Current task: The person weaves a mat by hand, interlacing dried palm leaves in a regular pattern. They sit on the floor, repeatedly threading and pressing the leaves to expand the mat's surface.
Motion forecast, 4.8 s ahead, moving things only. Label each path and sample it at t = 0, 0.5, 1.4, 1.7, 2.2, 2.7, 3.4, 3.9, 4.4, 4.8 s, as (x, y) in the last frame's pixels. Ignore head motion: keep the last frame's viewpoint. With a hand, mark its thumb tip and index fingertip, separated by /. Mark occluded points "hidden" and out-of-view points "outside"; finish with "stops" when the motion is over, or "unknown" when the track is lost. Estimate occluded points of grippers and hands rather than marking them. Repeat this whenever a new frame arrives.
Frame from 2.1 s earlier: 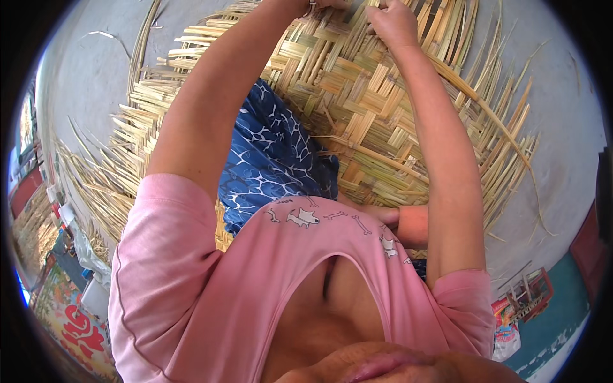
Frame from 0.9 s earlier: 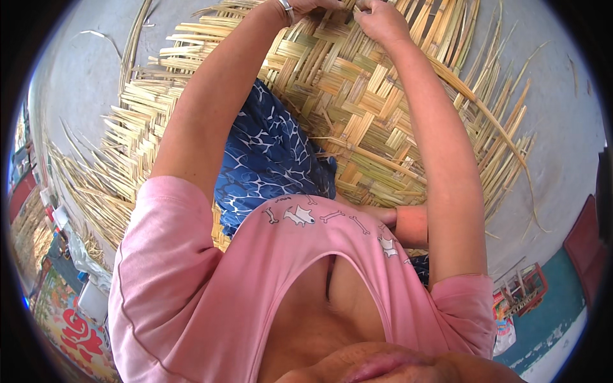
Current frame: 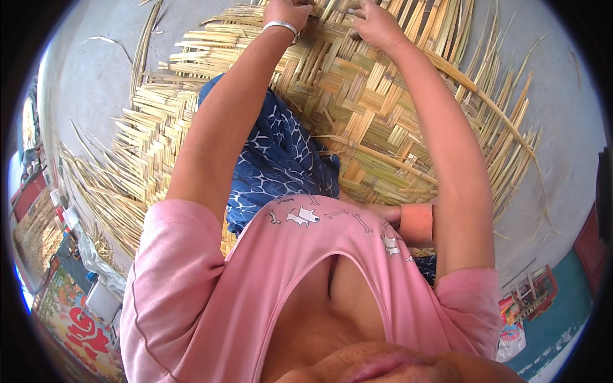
long tapered palm leaf strip: (465, 80) (489, 104) (504, 116) (492, 112) (494, 113) (515, 132) (519, 144) (522, 148) (530, 158) (535, 166)
left hand: (308, 8)/(306, 5) (307, 4)/(293, 5) outside (314, 9)/(294, 10) (329, 32)/(343, 14) (399, 42)/(403, 24) (460, 76)/(449, 68) (475, 88)/(461, 76) (490, 104)/(478, 89) (505, 120)/(492, 112)
right hand: (351, 17)/(355, 9) (431, 54)/(442, 54) (432, 48)/(445, 54) (429, 54)/(441, 56) (450, 74)/(453, 75) (496, 106)/(487, 101) (496, 110)/(492, 112) (496, 111)/(491, 114) (506, 122)/(505, 120) (510, 129)/(509, 125)

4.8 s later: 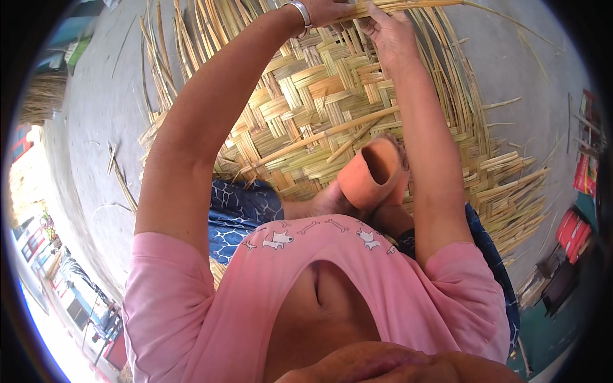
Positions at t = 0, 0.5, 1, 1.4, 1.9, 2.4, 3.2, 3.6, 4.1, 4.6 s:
long tapered palm leaf strip: (426, 3) outside outside outside (363, 6) outside outside outside (421, 0) (399, 69)
left hand: (354, 9)/(347, 17) (340, 2)/(333, 9) (331, 11)/(334, 21) outside/(329, 4) (338, 4)/(336, 11) (345, 14)/(340, 16) (340, 5)/(339, 9) (339, 8)/(332, 7) outside (275, 45)/(261, 40)
right hand: (371, 8)/(368, 7) outside/(368, 4) outside outside outside outside outside outside outside (315, 68)/(313, 90)

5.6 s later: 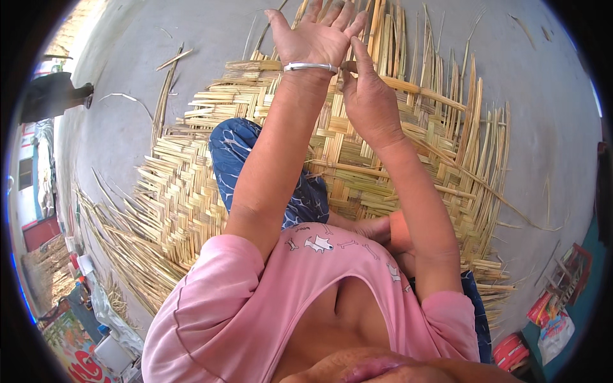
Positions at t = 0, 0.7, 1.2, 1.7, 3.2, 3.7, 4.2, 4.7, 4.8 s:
short palm leaf strip: (395, 83) (395, 83) (395, 83) (395, 83) (414, 86) (388, 60) (385, 56) stops
right hand: (342, 77)/(356, 38) (305, 66)/(310, 19) (308, 73)/(307, 21) (330, 87)/(337, 42) (443, 91)/(430, 88) (407, 63)/(414, 65) (397, 70)/(409, 66) (396, 75)/(400, 71) (394, 77)/(399, 76)

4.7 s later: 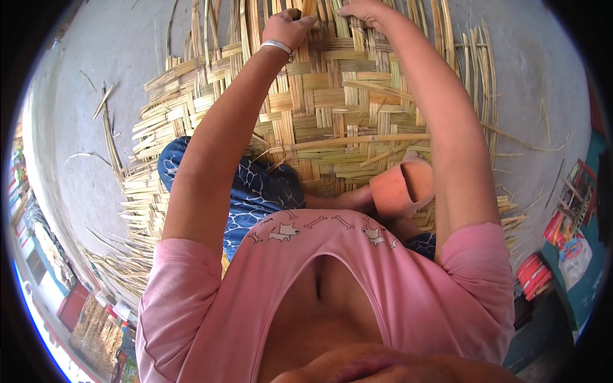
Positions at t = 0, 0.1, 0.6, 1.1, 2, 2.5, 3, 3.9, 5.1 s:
short palm leaf strip: (308, 6) (308, 7) (317, 10) (328, 24) (386, 41) (430, 47) (407, 25) (408, 19) (436, 37)
left hand: (315, 17)/(299, 13) (312, 17)/(298, 13) (320, 22)/(302, 19) (319, 25)/(309, 20) (320, 47)/(318, 38) (380, 36)/(372, 29) (375, 19)/(362, 16) (368, 19)/(355, 16) (357, 47)/(348, 25)
right hand: (336, 16)/(340, 9) (334, 18)/(341, 15) (335, 17)/(342, 10) (366, 9)/(367, 6) (392, 29)/(390, 22) (426, 31)/(413, 30) (390, 4)/(399, 4) (375, 7)/(378, 1) (387, 36)/(389, 27)

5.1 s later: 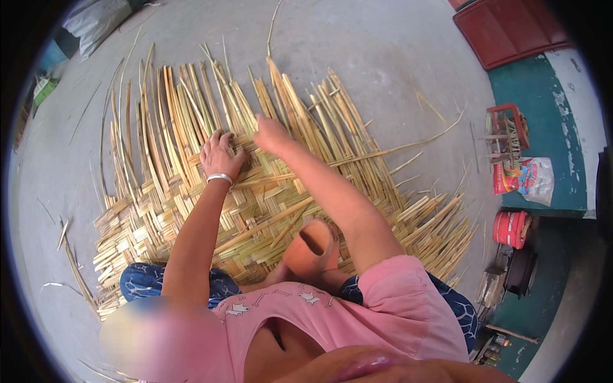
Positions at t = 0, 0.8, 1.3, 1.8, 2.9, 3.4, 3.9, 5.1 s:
long tapered palm leaf strip: (354, 159) (368, 164) (347, 151) (262, 135) (129, 235) (137, 239) (136, 230) (132, 230)
short palm leaf strip: (244, 140) (203, 209) (203, 209) (203, 209) (203, 209) (203, 209) (203, 209) hidden
left hand: (241, 151)/(230, 134) (255, 169)/(250, 152) (239, 178)/(234, 180) (206, 198)/(211, 205) (184, 208)/(184, 210) (186, 210)/(187, 210) (189, 209)/(188, 211) (125, 195)/(127, 196)
right hand: (260, 131)/(260, 122) (296, 171)/(292, 166) (255, 176)/(252, 169) (221, 163)/(218, 168) (210, 229)/(210, 217) (203, 220)/(205, 220) (206, 224)/(209, 217) (260, 195)/(262, 186)

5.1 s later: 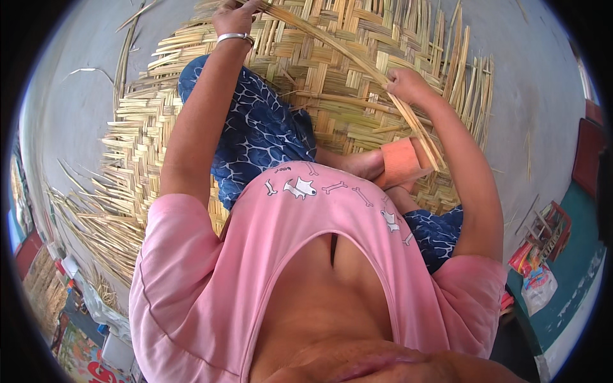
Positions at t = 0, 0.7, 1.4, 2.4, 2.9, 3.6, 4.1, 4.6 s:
long tapered palm leaf strip: (273, 10) (264, 14) (181, 69) (283, 24) (280, 28) (279, 11) outside outside
left hand: outside/(253, 1) (326, 13)/(325, 6) outside outside outside outside outside (336, 1)/outside
right hand: (385, 86)/(389, 81) (371, 15)/(361, 5) outside outside outside outside (367, 6)/outside (379, 11)/(376, 7)

